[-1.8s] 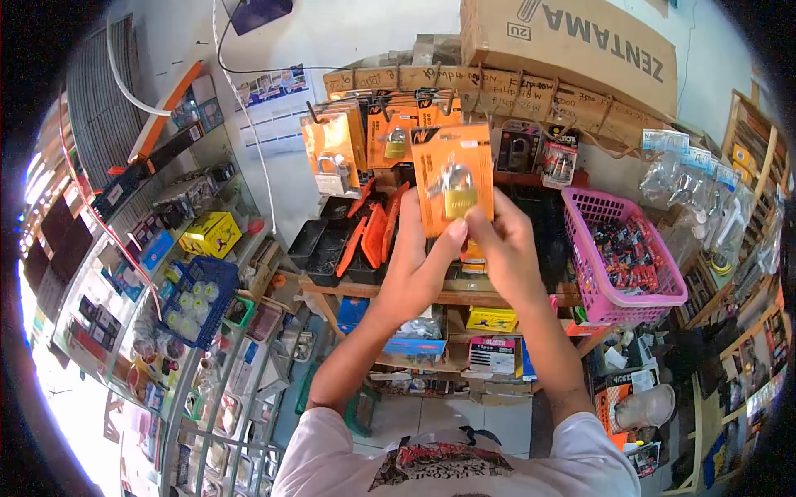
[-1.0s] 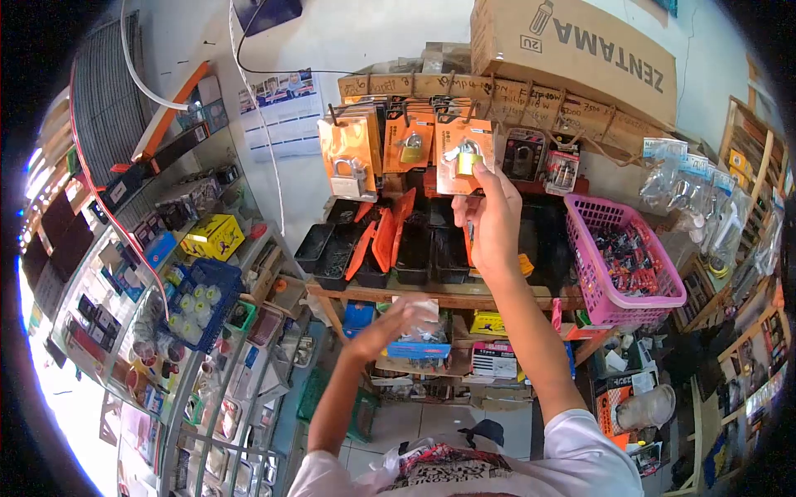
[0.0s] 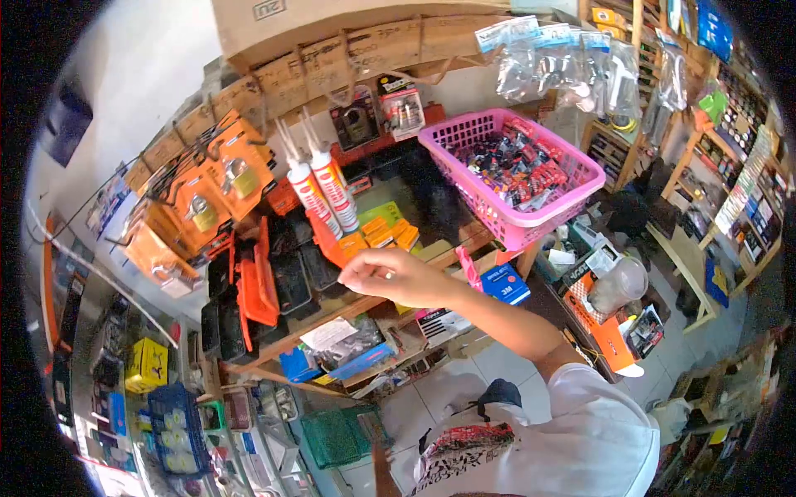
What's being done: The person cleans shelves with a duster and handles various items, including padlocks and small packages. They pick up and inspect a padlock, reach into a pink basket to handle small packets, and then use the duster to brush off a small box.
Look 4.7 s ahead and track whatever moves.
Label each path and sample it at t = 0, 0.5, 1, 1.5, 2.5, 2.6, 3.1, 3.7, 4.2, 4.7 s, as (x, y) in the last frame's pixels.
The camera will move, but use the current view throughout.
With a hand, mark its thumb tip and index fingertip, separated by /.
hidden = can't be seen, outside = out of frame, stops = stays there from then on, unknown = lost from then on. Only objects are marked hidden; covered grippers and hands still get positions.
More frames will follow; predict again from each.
smaller brass padlock on orange card: hidden hidden hidden (520, 155) (495, 347) (488, 348) (461, 362) (393, 404) (342, 463) outside
black feather duster with pink handle: (438, 214) (438, 214) (438, 214) (438, 214) (438, 214) (438, 214) (441, 211) (451, 278) (387, 419) (368, 441)
left hand: (373, 437)/(378, 440) (402, 411)/(406, 416) (419, 417)/(424, 421) (433, 407)/(436, 410) (477, 332)/(504, 335) (465, 335)/(495, 336) (434, 351)/(460, 346) (363, 407)/(381, 393) (324, 482)/(320, 448) outside/(316, 487)
right hand: (351, 285)/(344, 282) (550, 158)/(538, 152) (521, 170)/(529, 172) (527, 146)/(524, 139) (503, 315)/(490, 300) (495, 300)/(480, 289) (464, 242)/(456, 250) (485, 346)/(501, 358) (447, 407)/(438, 404) (428, 420)/(419, 423)

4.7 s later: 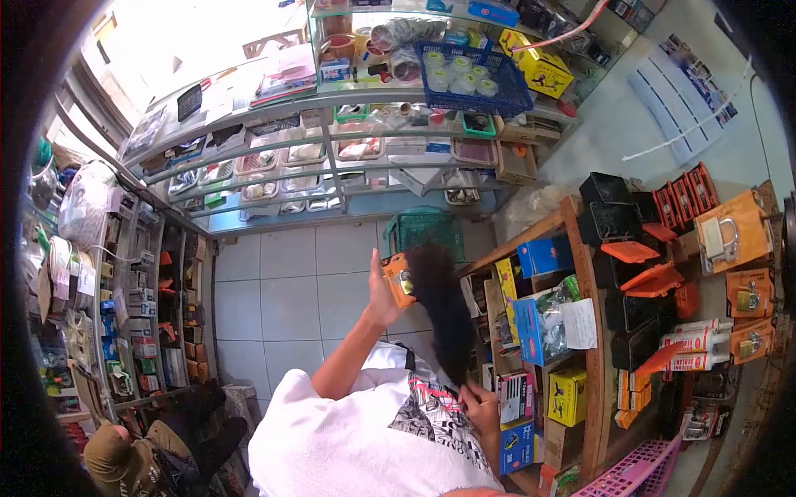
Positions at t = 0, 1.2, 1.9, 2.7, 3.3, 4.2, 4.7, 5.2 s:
smaller brass padlock on orange card: (399, 281) hidden (462, 259) (474, 277) (471, 276) stops
black feather duster with pink handle: (444, 311) (419, 301) (437, 309) (489, 318) (473, 316) (486, 312) (470, 321) (471, 315)
left hand: (376, 250)/(422, 252) (392, 227)/(439, 234) (437, 229)/(480, 245) (475, 250)/(501, 261) (473, 238)/(508, 259) (463, 233)/(501, 249) (473, 238)/(512, 257) (474, 240)/(514, 261)
right hand: (461, 393)/(459, 382) (451, 373)/(447, 381) (462, 388)/(455, 391) (478, 396)/(471, 389) (479, 396)/(471, 402) (482, 398)/(484, 384) (482, 403)/(483, 389) (480, 401)/(476, 395)

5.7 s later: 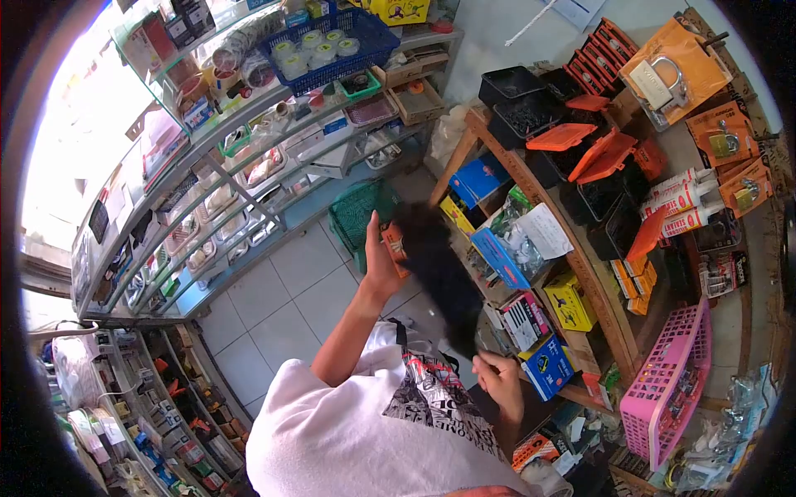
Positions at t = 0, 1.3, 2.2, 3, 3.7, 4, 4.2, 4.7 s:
smaller brass padlock on orange card: (394, 242) hidden hidden (391, 235) (387, 228) (386, 236) (386, 242) (395, 234)
black feather duster with pink handle: (440, 273) (449, 276) (426, 262) (435, 266) (434, 272) (420, 277) (426, 267) (419, 286)
left hand: (372, 211)/(418, 206) (433, 235)/(472, 239) (416, 238)/(448, 239) (364, 206)/(413, 200) (359, 197)/(409, 190) (370, 202)/(419, 194) (366, 200)/(418, 193) (362, 201)/(405, 201)

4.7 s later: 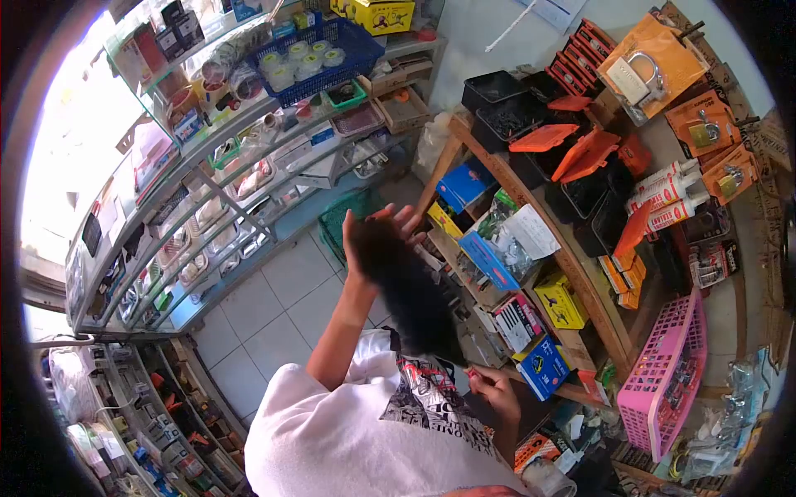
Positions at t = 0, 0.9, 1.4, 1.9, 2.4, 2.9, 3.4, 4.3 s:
smaller brass padlock on orange card: (384, 239) (399, 225) (377, 234) (378, 236) (387, 241) (369, 236) hidden hidden
black feather duster with pink handle: (409, 291) (402, 279) (424, 260) (417, 254) (419, 242) (406, 255) (408, 267) (428, 298)
left hand: (351, 209)/(392, 207) (345, 211)/(395, 199) (348, 208)/(398, 196) (350, 208)/(401, 198) (368, 213)/(417, 208) (341, 210)/(387, 198) (350, 215)/(392, 202) (367, 227)/(410, 215)
right hand: (472, 378)/(465, 370) (468, 372)/(465, 358) (469, 368)/(468, 351) (461, 367)/(460, 351) (461, 355)/(460, 340) (454, 362)/(452, 348) (458, 371)/(454, 358) (472, 387)/(470, 371)

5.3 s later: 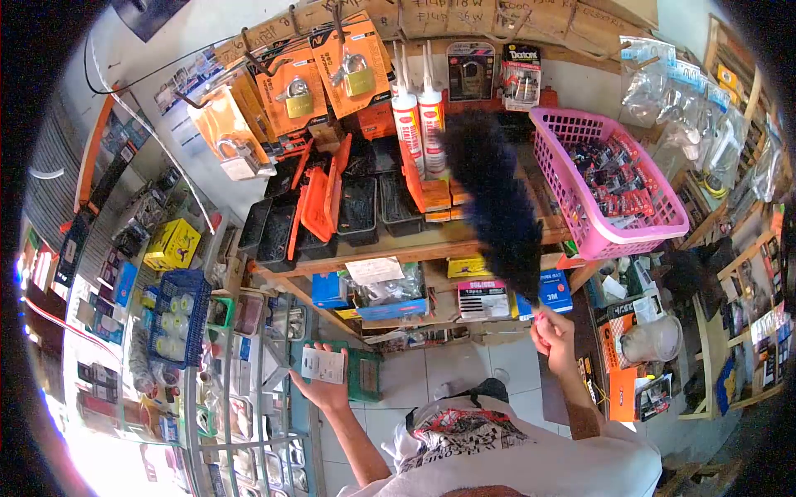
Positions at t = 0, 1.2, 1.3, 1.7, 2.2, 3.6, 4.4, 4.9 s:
smaller brass padlock on orange card: (322, 365) (333, 358) (344, 345) (291, 251) (275, 125) (291, 90) (307, 97) (307, 97)
black feather duster with pink handle: (498, 211) (529, 187) stops
left hand: (289, 369)/(306, 345) (311, 350)/(323, 336) (320, 333)/(336, 318) (260, 223)/(295, 194) (277, 120)/(270, 97) (299, 108)/(293, 123) (450, 276)/(467, 282) (457, 324)/(473, 324)
right hand: (543, 318)/(530, 313) (453, 342)/(446, 340) (414, 359)/(404, 348) (329, 268)/(328, 261) (304, 156)/(291, 196) (418, 280)/(406, 304) (681, 280)/(645, 268) (628, 171)/(628, 174)

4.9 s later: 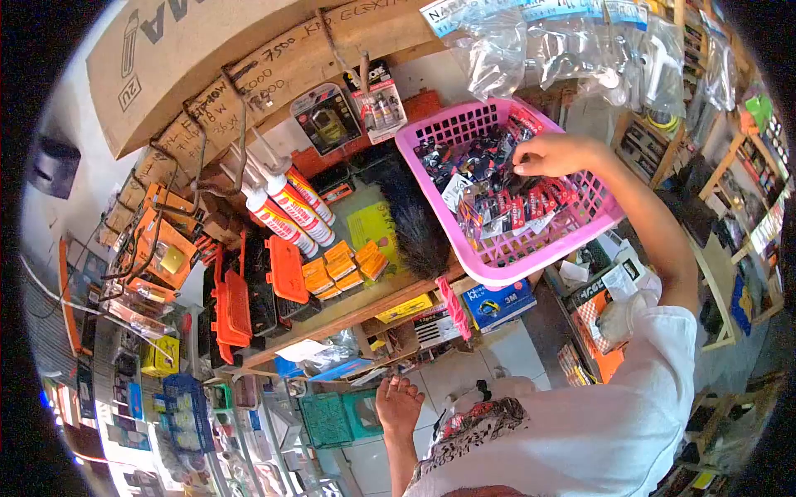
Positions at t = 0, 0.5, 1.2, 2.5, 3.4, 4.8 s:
black feather duster with pink handle: (419, 230) (419, 230) (419, 230) (419, 230) (417, 230) (418, 377)
small padlock on black card: hidden hidden (508, 145) (483, 385) (422, 395) hidden
left hand: (383, 381)/(396, 380) (387, 388)/(397, 386) (394, 376)/(404, 374) (446, 377)/(504, 383) (396, 381)/(436, 384) (384, 345)/(398, 327)
right hand: (516, 171)/(525, 168) (493, 152)/(505, 154) (503, 148)/(517, 146) (480, 374)/(480, 364) (445, 291)/(433, 295) (488, 414)/(490, 414)

